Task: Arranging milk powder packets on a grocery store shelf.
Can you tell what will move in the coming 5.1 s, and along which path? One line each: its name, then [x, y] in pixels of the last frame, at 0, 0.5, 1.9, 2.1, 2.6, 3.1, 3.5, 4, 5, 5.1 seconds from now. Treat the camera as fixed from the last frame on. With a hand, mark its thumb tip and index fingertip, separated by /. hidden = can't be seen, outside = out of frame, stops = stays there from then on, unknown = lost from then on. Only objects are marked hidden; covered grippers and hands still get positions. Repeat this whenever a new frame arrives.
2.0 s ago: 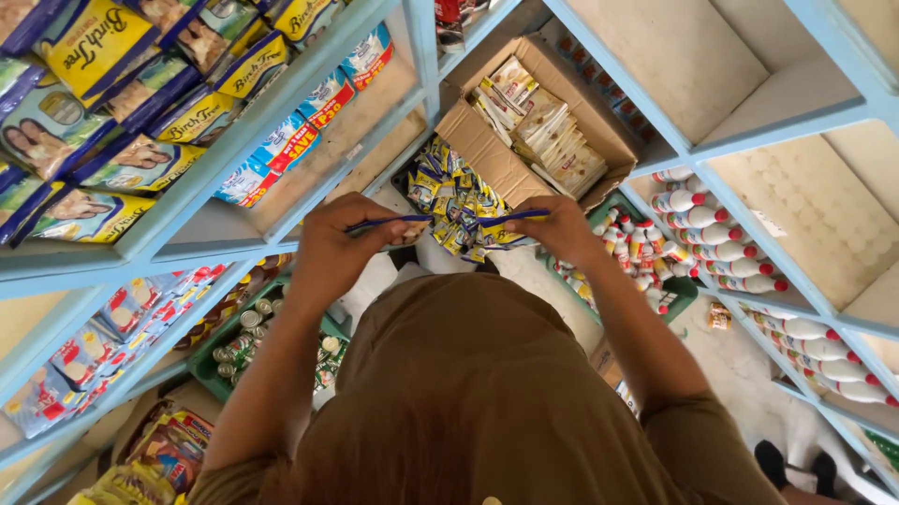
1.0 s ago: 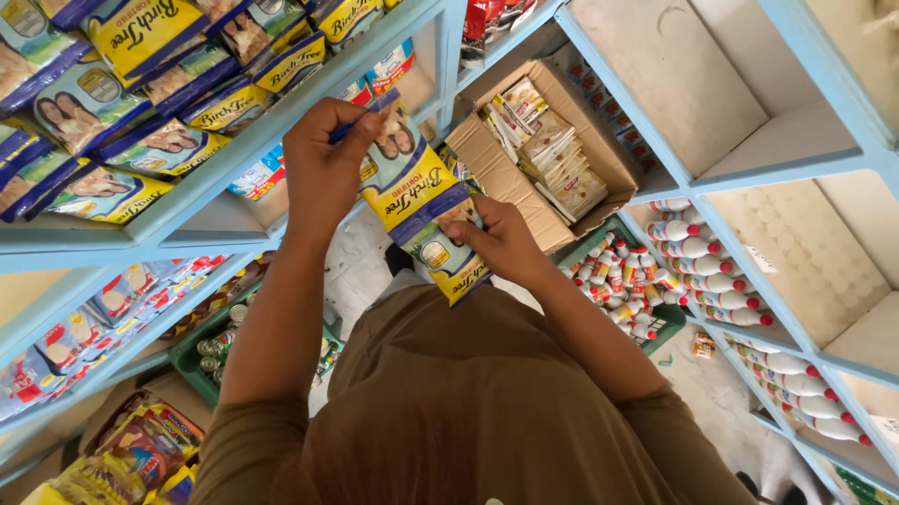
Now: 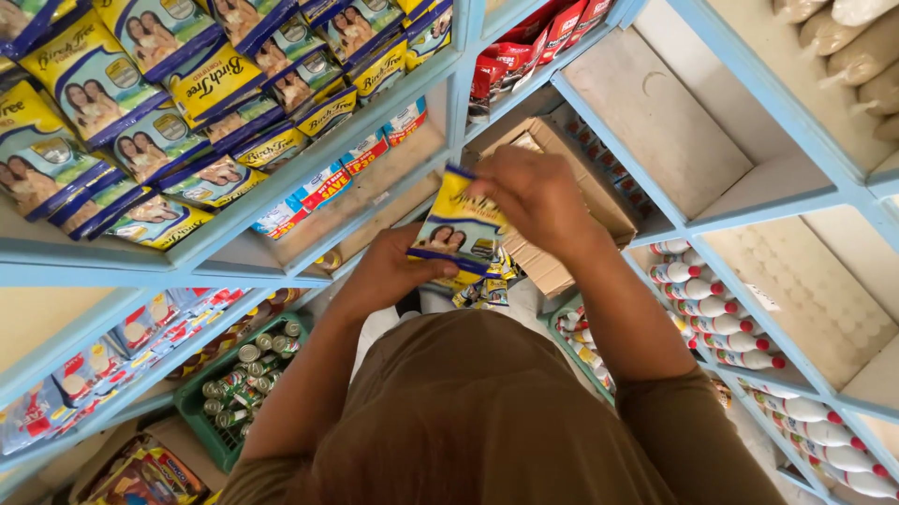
yellow Birch Tree milk powder twin packet: [458, 231] [454, 239] [432, 242] [441, 212] outside hidden hidden hidden hidden hidden
left hand: [450, 273]/[445, 253] [453, 273]/[459, 253] [397, 204]/[396, 204] [418, 199]/[392, 155] outside outside outside [469, 224]/[472, 222] [492, 282]/[497, 279] [507, 289]/[510, 284]
right hand: [471, 194]/[473, 181] [468, 290]/[475, 253] [441, 255]/[461, 194] [453, 224]/[469, 179] [486, 151]/[534, 89] [542, 244]/[562, 218] [528, 244]/[541, 223] [510, 319]/[513, 303] [525, 313]/[537, 284] [510, 301]/[540, 261]

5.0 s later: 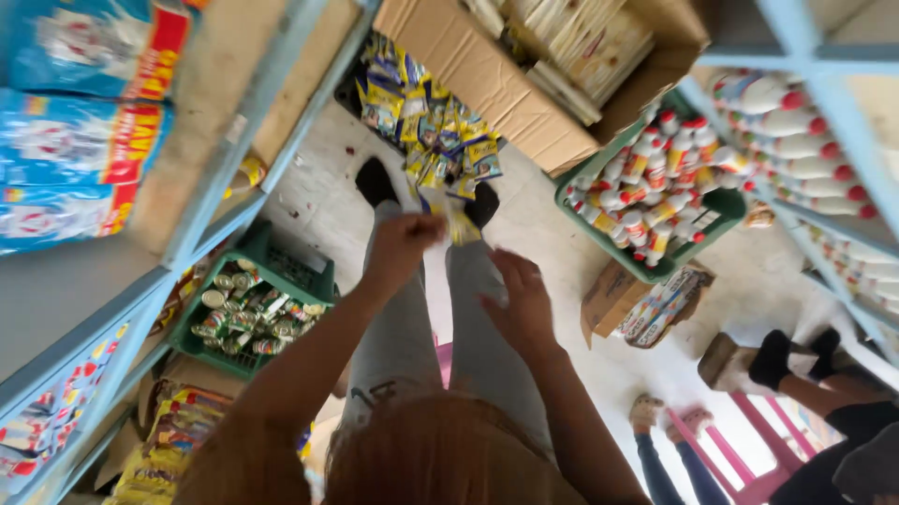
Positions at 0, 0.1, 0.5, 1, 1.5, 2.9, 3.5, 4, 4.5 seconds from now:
yellow Birch Tree milk powder twin packet: [452, 222] [459, 264] [461, 356] [306, 407] [272, 479] outside outside hidden hidden
left hand: [436, 235]/[442, 225] [449, 274]/[453, 260] [393, 378]/[385, 310] outside/[279, 479] outside outside outside unknown
right hand: [484, 295]/[492, 252] [452, 309]/[483, 243] [480, 332]/[452, 315] [439, 357]/[372, 317] [358, 422]/[355, 414] outside outside/[17, 436] unknown

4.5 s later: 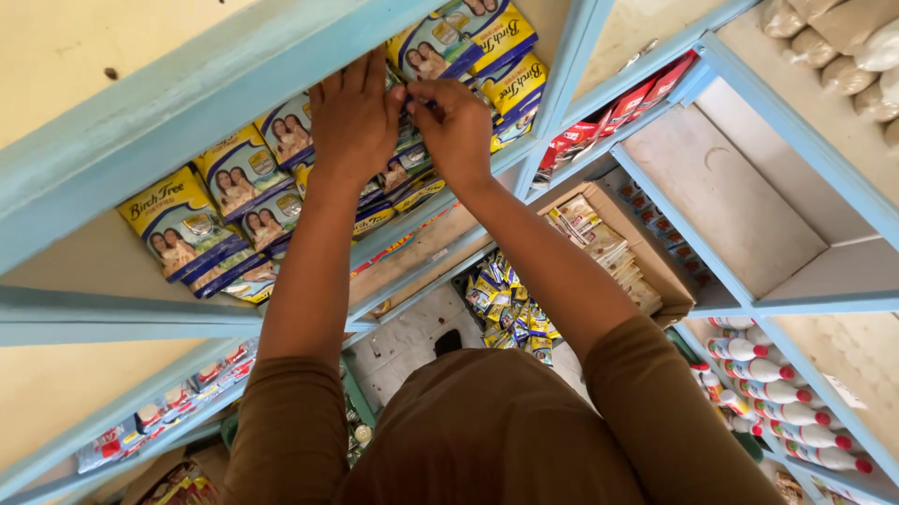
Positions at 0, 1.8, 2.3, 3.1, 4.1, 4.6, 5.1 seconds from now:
yellow Birch Tree milk powder twin packet: [391, 81] hidden hidden hidden hidden hidden [363, 45]
yellow Birch Tree milk powder twin packet: hidden hidden hidden hidden [487, 325] [499, 336] [516, 353]
left hand: [400, 89]/[377, 46] [554, 247]/[556, 234] [498, 340]/[491, 339] [498, 327]/[499, 327] [467, 335]/[476, 330] [485, 336]/[490, 324] [500, 354]/[509, 334]
right hand: [415, 102]/[415, 86] [562, 256]/[577, 228] [532, 421]/[538, 404] [490, 455]/[495, 445] [442, 410]/[442, 416] [485, 366]/[487, 358] unknown

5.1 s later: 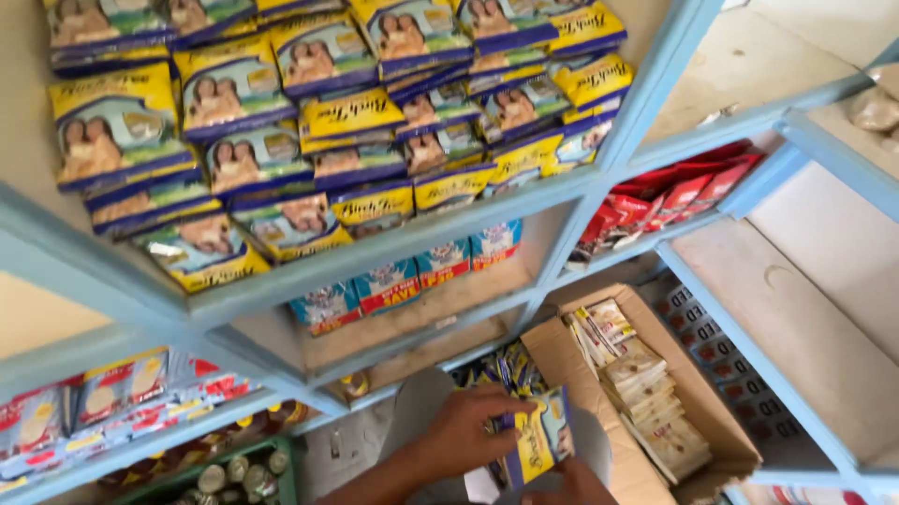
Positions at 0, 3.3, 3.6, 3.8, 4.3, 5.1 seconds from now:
yellow Birch Tree milk powder twin packet: [538, 438] [529, 494] [659, 431] outside outside [485, 469]
beige cloth towel: hidden [601, 312] [466, 344] [475, 421] [483, 474] [488, 444]

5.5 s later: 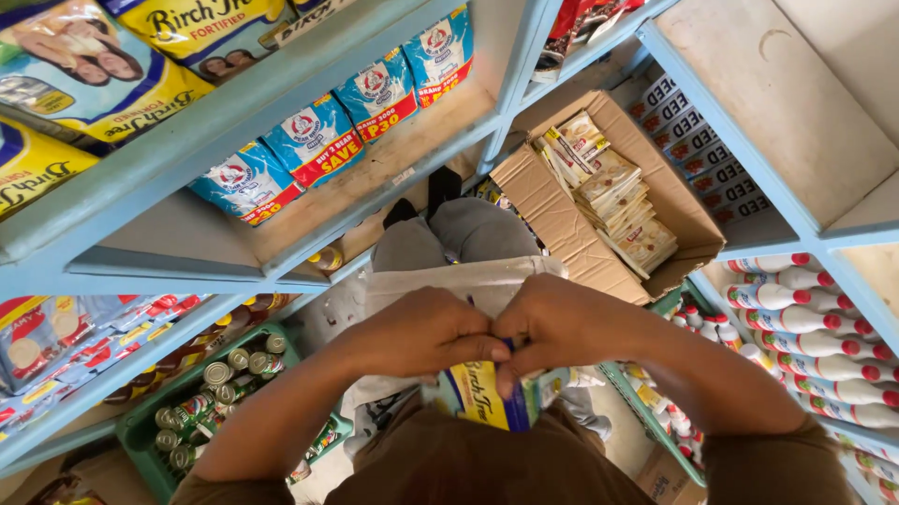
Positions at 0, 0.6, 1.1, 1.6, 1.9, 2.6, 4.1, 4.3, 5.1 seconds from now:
yellow Birch Tree milk powder twin packet: [513, 393] [534, 415] [530, 430] [535, 436] [523, 432] [609, 285] [441, 184] [435, 166] [404, 120]
yellow Birch Tree milk powder twin packet: [457, 393] [491, 412] [460, 426] [478, 435] [469, 431] [443, 345] [363, 374] stops
left hand: [498, 367]/[474, 358] [498, 386]/[480, 376] [483, 445]/[476, 414] [494, 449]/[480, 427] [491, 447]/[481, 428] [497, 334]/[488, 282] [432, 214]/[408, 158] [436, 207]/[369, 126] [397, 194]/[415, 145]
right hand: [502, 383]/[514, 364] [513, 408]/[526, 390] [510, 436]/[523, 418] [515, 440]/[522, 430] [516, 452]/[508, 435] [614, 262]/[609, 259] [481, 178]/[467, 147] [491, 141]/[472, 116] [490, 81]/[499, 60]

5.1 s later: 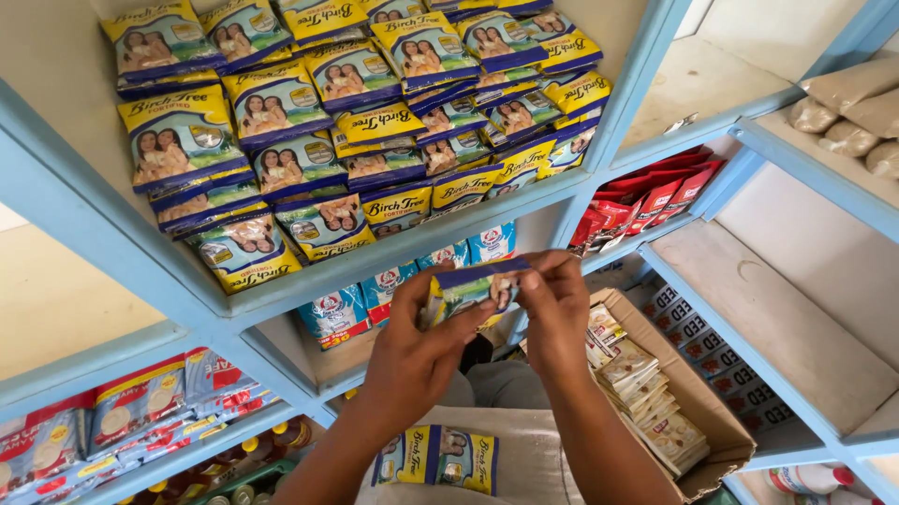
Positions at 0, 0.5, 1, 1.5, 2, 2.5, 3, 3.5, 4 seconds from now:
yellow Birch Tree milk powder twin packet: [478, 295] [467, 309] [466, 253] [437, 20] [361, 31] outside [564, 7] [564, 19] [552, 8]
left hand: [467, 339]/[489, 309] [453, 343]/[493, 333] [451, 319]/[458, 257] [415, 52]/outside [345, 46]/[332, 13] [465, 9]/outside [551, 10]/[547, 5] [540, 26]/[545, 9] outside
right hand: [531, 279]/[536, 267] [520, 294]/[516, 288] [497, 263]/[530, 209] [467, 51]/[469, 8] [395, 44]/[397, 16] outside [587, 48]/[588, 1] [595, 49]/[578, 22] [589, 42]/[575, 14]

